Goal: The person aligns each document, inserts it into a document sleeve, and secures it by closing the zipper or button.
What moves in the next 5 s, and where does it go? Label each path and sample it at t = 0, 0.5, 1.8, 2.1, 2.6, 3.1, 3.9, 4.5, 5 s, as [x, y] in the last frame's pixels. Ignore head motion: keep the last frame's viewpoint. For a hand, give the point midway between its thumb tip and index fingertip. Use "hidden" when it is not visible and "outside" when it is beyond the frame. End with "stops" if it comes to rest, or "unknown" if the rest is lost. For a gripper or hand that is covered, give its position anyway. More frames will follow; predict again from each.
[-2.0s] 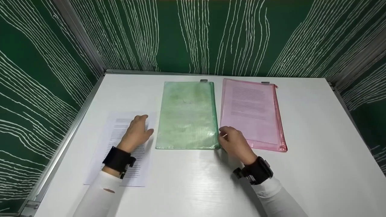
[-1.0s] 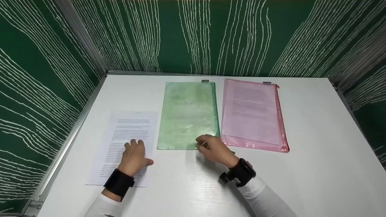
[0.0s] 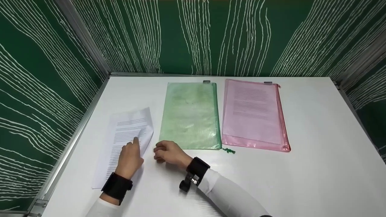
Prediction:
white printed document: [126, 147] [127, 152] [208, 126] [225, 119] [234, 108] [235, 115] [242, 116] [273, 112] [283, 111]
left hand: [147, 148] [157, 156] [187, 124] [203, 119] [208, 114] [214, 116] [214, 120] [221, 130] [227, 139]
right hand: [163, 148] [158, 150] [234, 122] [252, 117] [263, 118] [267, 120] [274, 120] [301, 118] [307, 118]

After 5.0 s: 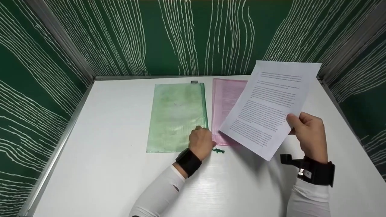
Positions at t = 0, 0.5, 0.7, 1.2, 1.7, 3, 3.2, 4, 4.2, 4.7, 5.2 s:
white printed document: [269, 108] [263, 109] [259, 112] [246, 127] [243, 127] [225, 119] [218, 120] [199, 124] [197, 125] [191, 128] [209, 127]
green translucent zipper document sleeve: [179, 116] [175, 119] [173, 120] [172, 118] [178, 120] [178, 122] [176, 122] [183, 123] [185, 125] [188, 128] [205, 127]
left hand: [217, 139] [203, 146] [197, 146] [188, 139] [189, 142] [196, 145] [198, 146] [206, 146] [209, 146] [216, 149] [205, 145]
right hand: [293, 114] [289, 114] [287, 114] [276, 116] [270, 116] [261, 113] [253, 115] [231, 123] [228, 125] [222, 126] [236, 120]

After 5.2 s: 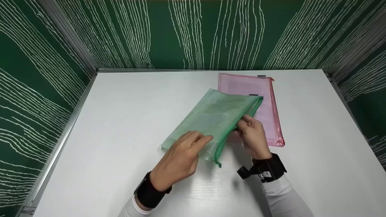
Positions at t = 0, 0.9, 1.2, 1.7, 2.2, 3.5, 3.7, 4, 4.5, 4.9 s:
green translucent zipper document sleeve: [213, 124] [213, 120] [216, 120] [217, 121] [217, 120] [213, 129] [213, 129] [212, 130] [209, 129] [207, 128]
left hand: [212, 141] [220, 125] [226, 131] [228, 130] [232, 135] [217, 126] [212, 122] [210, 121] [201, 117] [195, 115]
right hand: [243, 117] [242, 127] [230, 139] [232, 138] [235, 138] [237, 136] stops

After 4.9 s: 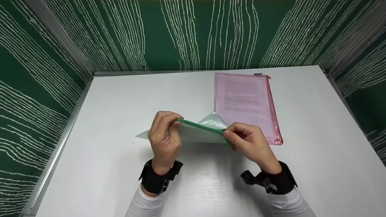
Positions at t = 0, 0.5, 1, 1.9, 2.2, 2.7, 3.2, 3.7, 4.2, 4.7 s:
green translucent zipper document sleeve: [203, 131] [198, 131] [193, 129] [189, 129] [189, 130] [189, 131] [186, 130] [182, 130] stops
left hand: [189, 118] [181, 116] [169, 113] [158, 112] [158, 113] [154, 113] [148, 112] [138, 112] [135, 112] [128, 111]
right hand: [233, 135] [233, 134] [237, 132] [243, 129] [244, 129] [246, 129] [249, 127] [254, 125] [255, 124] [260, 122]

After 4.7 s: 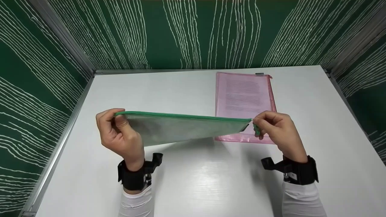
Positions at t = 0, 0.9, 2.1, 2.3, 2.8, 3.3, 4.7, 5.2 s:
white printed document: hidden hidden [201, 131] [205, 128] [220, 121] [212, 113] [182, 98] hidden
green translucent zipper document sleeve: [181, 127] [182, 127] [200, 133] [204, 129] [220, 123] [211, 116] [182, 100] hidden
left hand: [130, 109] [132, 108] [232, 170] [242, 175] [208, 138] [185, 126] [165, 105] unknown
right hand: [262, 121] [261, 120] [235, 119] [236, 121] [245, 116] [242, 109] [222, 120] unknown

